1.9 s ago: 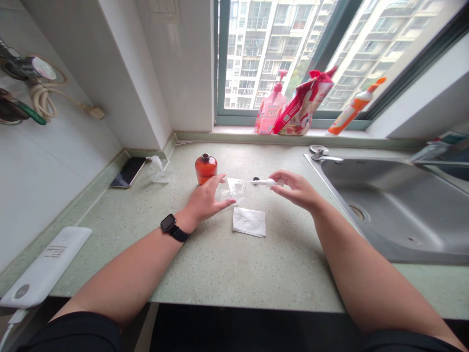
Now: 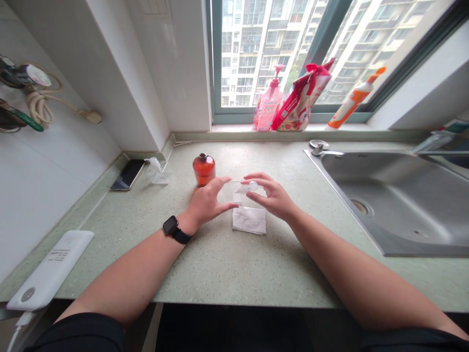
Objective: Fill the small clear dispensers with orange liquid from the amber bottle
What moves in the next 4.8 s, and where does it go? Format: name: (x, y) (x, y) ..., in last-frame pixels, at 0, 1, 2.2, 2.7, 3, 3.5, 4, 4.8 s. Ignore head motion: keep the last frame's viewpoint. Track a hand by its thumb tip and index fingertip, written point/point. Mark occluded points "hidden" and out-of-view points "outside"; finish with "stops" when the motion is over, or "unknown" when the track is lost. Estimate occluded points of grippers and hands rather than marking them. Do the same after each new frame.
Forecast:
clear square dispenser bottle: (239, 193) (237, 191) (237, 192) (241, 194) (241, 200) (240, 199) (204, 160) (149, 187)
white dispenser pump head: (248, 187) (245, 186) (242, 188) (250, 193) (251, 193) (248, 194) (188, 144) (140, 179)
left hand: (239, 206)/(231, 179) (236, 203)/(229, 179) (231, 201)/(231, 179) (238, 208)/(234, 180) (244, 218)/(235, 189) (244, 218)/(236, 186) (212, 176)/(183, 153) (159, 194)/(135, 190)
right hand: (245, 194)/(240, 185) (259, 191)/(246, 185) (256, 200)/(237, 190) (244, 203)/(237, 188) (243, 204)/(240, 194) (240, 202)/(241, 194) (261, 178)/(257, 169) (260, 182)/(258, 177)

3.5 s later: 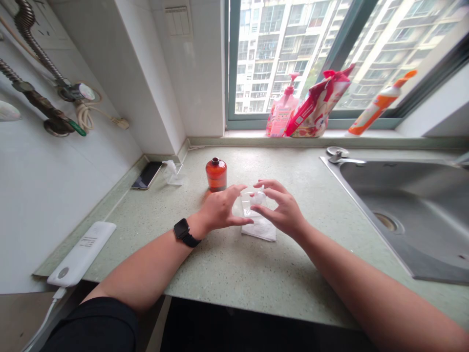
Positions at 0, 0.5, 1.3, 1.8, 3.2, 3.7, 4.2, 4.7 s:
amber bottle: (216, 175) (216, 175) (216, 175) (216, 175) (234, 182) (244, 183) stops
small black bottle cap: hidden (267, 184) (267, 184) (265, 186) hidden (265, 162) (245, 168) (247, 170)
clear square dispenser bottle: (250, 203) (215, 164) (165, 186) stops
white dispenser pump head: (258, 198) (203, 149) (157, 179) stops
left hand: (253, 222)/(246, 190) (223, 179)/(198, 157) (173, 194)/(152, 189) (175, 194)/(154, 188) (243, 185)/(234, 172) (252, 190)/(235, 176) (251, 189)/(237, 177) (252, 190)/(237, 180)
right hand: (250, 206)/(251, 199) (272, 184)/(269, 174) (271, 188)/(269, 183) (263, 190)/(259, 180) (269, 180)/(267, 181) (265, 165)/(265, 159) (243, 170)/(240, 165) (248, 170)/(242, 167)

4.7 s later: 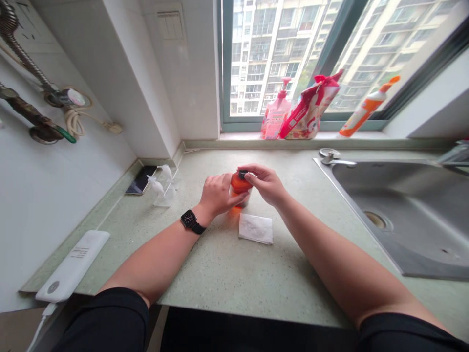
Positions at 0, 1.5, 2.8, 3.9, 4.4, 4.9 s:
amber bottle: (240, 188) (243, 192) (244, 191) (242, 191) (233, 185) (193, 173)
small black bottle cap: (243, 175) (244, 178) (246, 178) (244, 177) (235, 172) (191, 158)
left hand: (248, 194)/(234, 184) (246, 197)/(238, 185) (248, 197)/(237, 185) (249, 196)/(236, 185) (241, 190)/(232, 167) (201, 172)/(189, 163)
right hand: (244, 175)/(238, 171) (243, 179)/(239, 175) (252, 172)/(246, 164) (247, 177)/(240, 174) (251, 171)/(245, 163) (256, 170)/(251, 163)

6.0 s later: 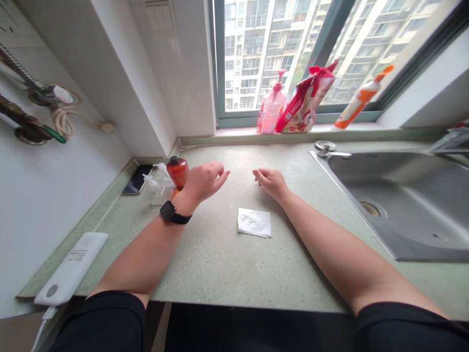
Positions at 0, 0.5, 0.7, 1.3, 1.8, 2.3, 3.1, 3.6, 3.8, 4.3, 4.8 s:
amber bottle: (177, 172) (177, 172) (177, 172) (177, 172) (177, 172) (183, 171) (192, 170) (231, 178) (235, 179) stops
small black bottle cap: (174, 159) (174, 159) (174, 159) (174, 159) (174, 159) (179, 158) (188, 157) (228, 165) (235, 168) stops
left hand: (227, 173)/(220, 180) (227, 187)/(222, 196) (229, 189)/(224, 198) (233, 191)/(225, 200) (233, 190)/(225, 200) (201, 153)/(200, 160) (200, 173)/(184, 154) (238, 185)/(223, 156) (243, 188)/(228, 160) (246, 187)/(232, 170) (244, 186)/(232, 170)
right hand: (252, 171)/(257, 182) (246, 179)/(255, 192) (246, 180)/(256, 191) (250, 180)/(259, 192) (249, 183)/(259, 193) (249, 182)/(259, 192) (250, 180)/(256, 192) (254, 177)/(258, 190) (252, 176)/(251, 185) (250, 168)/(249, 165) (233, 170)/(240, 169)

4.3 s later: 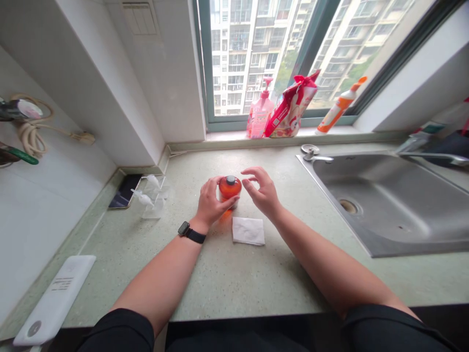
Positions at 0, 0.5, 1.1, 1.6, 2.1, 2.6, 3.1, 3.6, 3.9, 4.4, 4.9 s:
amber bottle: (230, 191) (229, 192) (230, 191) (229, 191) (228, 191) (227, 191) (230, 191) (233, 192) (248, 188) (258, 179) (258, 178)
small black bottle cap: (231, 179) (230, 179) (230, 180) (230, 179) (230, 180) (230, 179) (256, 171) (266, 190) (270, 189) stops
left hand: (240, 198)/(225, 181) (238, 196)/(225, 181) (238, 196)/(226, 181) (238, 196)/(225, 181) (238, 196)/(225, 181) (237, 196)/(225, 181) (237, 196)/(225, 180) (241, 197)/(226, 180) (253, 193)/(243, 176) (263, 185)/(251, 162) (171, 189)/(140, 173)
right hand: (243, 181)/(241, 177) (226, 183)/(233, 181) (238, 178)/(233, 168) (229, 182)/(227, 176) (228, 187)/(224, 180) (232, 182)/(221, 177) (254, 175)/(249, 172) (263, 192)/(262, 192) (269, 194)/(267, 188) (272, 192)/(269, 188) (275, 195)/(270, 186)

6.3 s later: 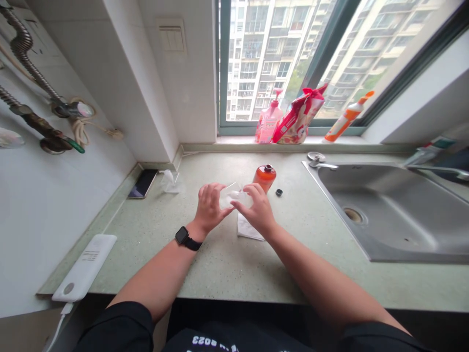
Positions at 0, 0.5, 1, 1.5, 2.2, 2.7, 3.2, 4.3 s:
white dispenser pump head: (243, 198) (248, 200) (248, 201) (246, 200) (245, 201) (247, 198) (249, 200) (256, 194)
right hand: (231, 201)/(240, 195) (240, 202)/(246, 198) (241, 203)/(241, 196) (248, 204)/(244, 196) (241, 206)/(244, 198) (243, 201)/(248, 195) (240, 205)/(242, 194) (250, 198)/(253, 193)

